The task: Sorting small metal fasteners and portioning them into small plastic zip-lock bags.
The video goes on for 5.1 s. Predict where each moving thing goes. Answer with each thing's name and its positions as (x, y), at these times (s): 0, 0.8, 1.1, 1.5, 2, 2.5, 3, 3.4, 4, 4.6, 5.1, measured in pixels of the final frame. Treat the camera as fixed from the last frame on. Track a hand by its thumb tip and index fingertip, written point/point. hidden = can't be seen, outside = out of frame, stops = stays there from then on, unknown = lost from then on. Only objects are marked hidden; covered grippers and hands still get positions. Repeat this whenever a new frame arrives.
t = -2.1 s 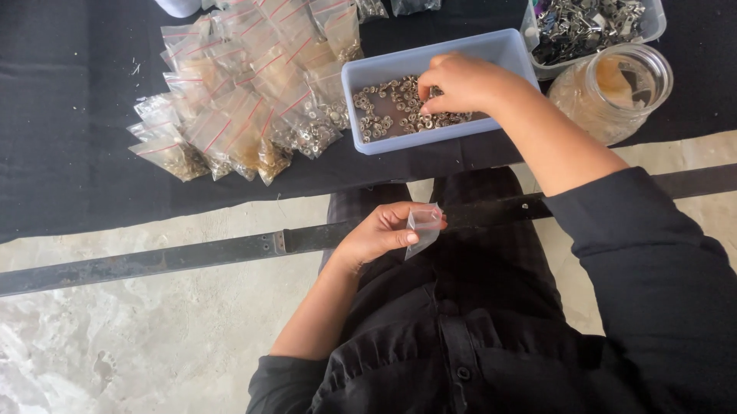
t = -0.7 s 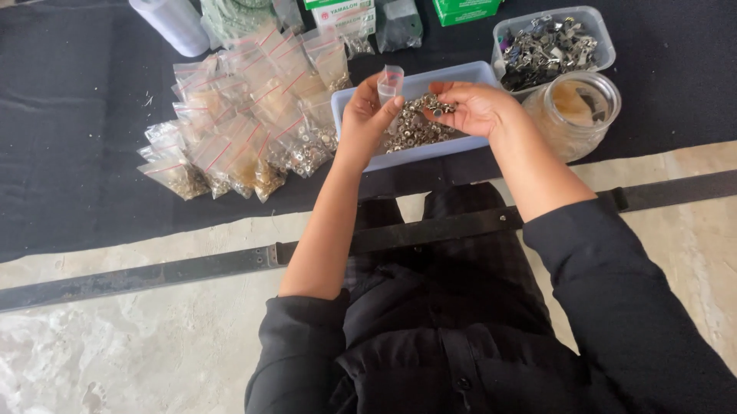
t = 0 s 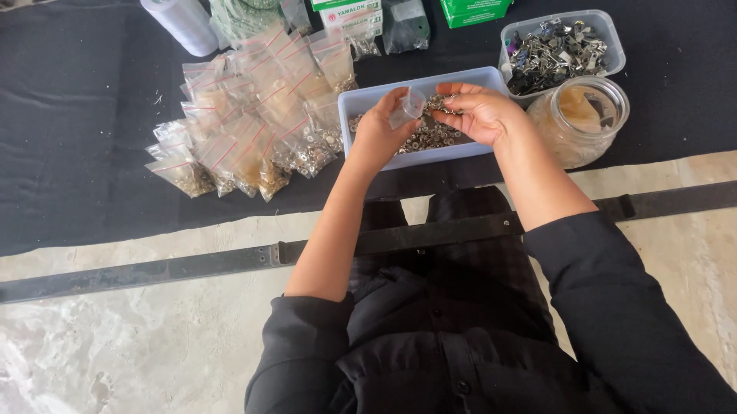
handful of silver metal fasteners: (438, 105) (438, 81) (435, 80) (437, 77) (437, 77) (433, 84) stops
right hand: (443, 105)/(438, 89) (431, 86)/(431, 79) (428, 90)/(426, 81) (432, 89)/(424, 82) (430, 90)/(423, 81) (428, 96)/(420, 85) (430, 96)/(418, 86) (426, 92)/(418, 84) stops

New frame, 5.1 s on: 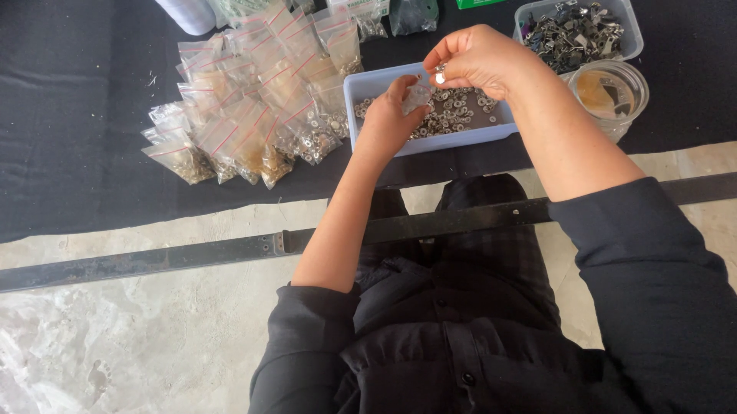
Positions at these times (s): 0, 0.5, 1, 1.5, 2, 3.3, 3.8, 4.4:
small clear zip-lock bag: (417, 95) (416, 95) (417, 95) (417, 95) (416, 96) (402, 86) (407, 91) (411, 94)
pinch of silver metal fasteners: hidden hidden hidden hidden hidden hidden (441, 98) (425, 79)
left hand: (427, 108)/(416, 80) (426, 109)/(417, 79) (426, 108)/(417, 79) (425, 108)/(416, 80) (426, 108)/(417, 81) (411, 96)/(397, 72) (416, 100)/(403, 76) (420, 104)/(410, 78)
right hand: (435, 77)/(427, 67) (439, 76)/(426, 68) (434, 83)/(423, 72) (436, 87)/(421, 77) (432, 86)/(413, 78) (425, 127)/(423, 112) (449, 100)/(439, 98) (425, 75)/(417, 70)

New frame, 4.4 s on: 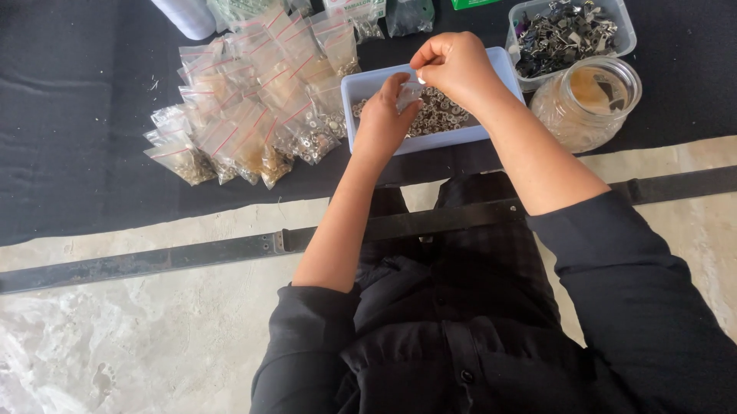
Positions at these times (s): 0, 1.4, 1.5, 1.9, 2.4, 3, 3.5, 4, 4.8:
small clear zip-lock bag: (409, 93) (390, 77) (397, 89) (430, 128) (461, 177) (423, 200) (327, 136) (326, 128) (326, 128)
left hand: (418, 103)/(407, 78) (398, 81)/(397, 60) (381, 77)/(390, 53) (405, 106)/(428, 80) (465, 198)/(475, 183) (413, 195)/(416, 189) (320, 130)/(328, 126) (321, 131)/(291, 98) (323, 144)/(296, 110)
right hand: (422, 74)/(414, 70) (441, 67)/(431, 61) (440, 64)/(434, 59) (441, 101)/(441, 106) (477, 153)/(484, 159) (457, 194)/(457, 178) (471, 172)/(470, 159) (465, 148)/(462, 141) (574, 132)/(557, 109)

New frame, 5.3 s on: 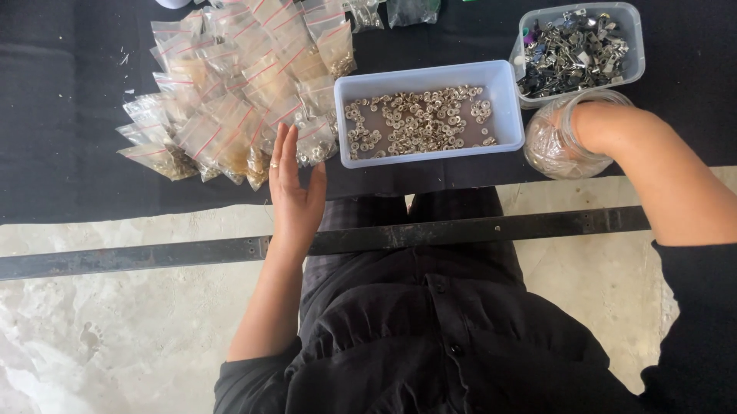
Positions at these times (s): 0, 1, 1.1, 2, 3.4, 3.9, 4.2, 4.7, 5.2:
small amber-tinted zip-lock bag: hidden (452, 144) (442, 149) (430, 171) (386, 232) (374, 237) (374, 237) (380, 237) (374, 221)
left hand: (317, 166)/(293, 130) (459, 200)/(471, 163) (441, 179)/(450, 148) (428, 177)/(425, 171) (393, 238)/(409, 209) (379, 240)/(401, 212) (378, 239)/(400, 213) (377, 233)/(401, 213) (367, 213)/(397, 187)
right hand: (581, 93)/(572, 118) (491, 151)/(497, 126) (477, 156)/(482, 132) (456, 175)/(457, 165) (397, 159)/(390, 154) (355, 156)/(354, 134) (392, 154)/(396, 150) (417, 156)/(415, 118) (431, 144)/(422, 140)

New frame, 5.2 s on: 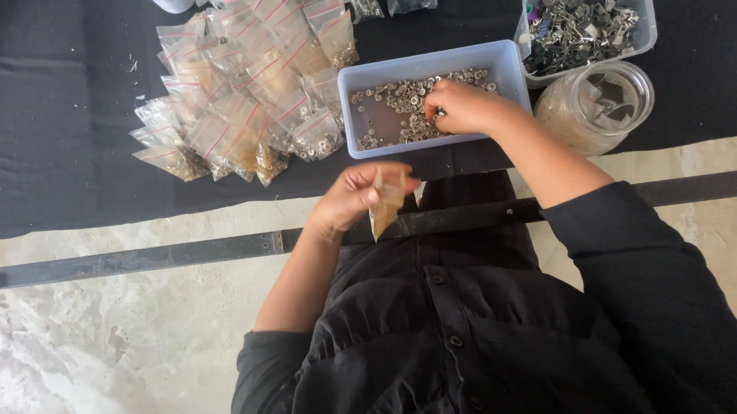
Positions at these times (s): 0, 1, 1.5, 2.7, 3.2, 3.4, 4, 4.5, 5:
small amber-tinted zip-lock bag: (386, 204) (408, 95) stops
handful of silver metal fasteners: (439, 113) (443, 88) (441, 78) (432, 76) (427, 80) (425, 79) (424, 76) (416, 74) hidden
left hand: (379, 196)/(407, 170) (425, 114)/(411, 75) (425, 115)/(418, 81) (422, 111)/(417, 90) (422, 110)/(418, 89) (422, 110)/(418, 88) (421, 109)/(416, 88) stops
right hand: (439, 128)/(430, 124) (453, 86)/(446, 73) (443, 82)/(431, 72) (428, 93)/(415, 95) (437, 89)/(411, 93) (432, 88)/(411, 93) (425, 89)/(410, 96) (416, 80)/(402, 88) (421, 79)/(402, 89)

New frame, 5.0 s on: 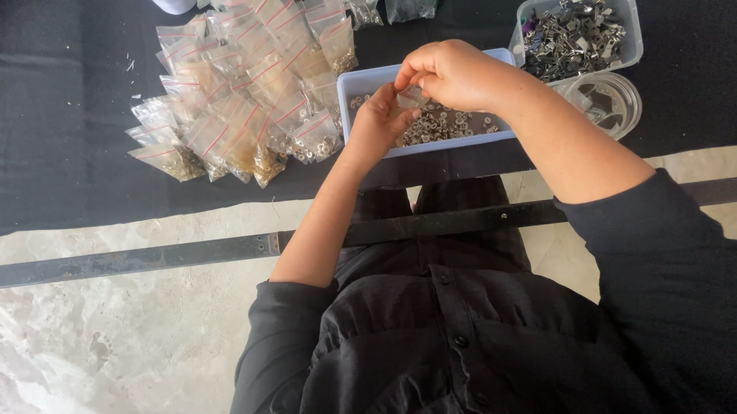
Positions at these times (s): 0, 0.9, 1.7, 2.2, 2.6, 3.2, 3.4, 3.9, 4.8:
small amber-tinted zip-lock bag: (410, 100) (386, 93) (394, 95) (408, 101) stops
small bunch of silver metal fasteners: hidden (428, 114) (441, 101) (425, 80) (420, 83) (418, 84) (415, 81) (418, 84) (413, 89)
left hand: (419, 110)/(412, 97) (396, 96)/(386, 69) (404, 102)/(397, 77) (415, 114)/(412, 86) stops
right hand: (421, 83)/(402, 93) (431, 136)/(421, 107) (445, 101)/(442, 96) (431, 77)/(425, 78) (424, 82)/(413, 83) (423, 86)/(409, 86) (425, 84)/(405, 83) (423, 88)/(407, 90) (425, 87)/(408, 93)

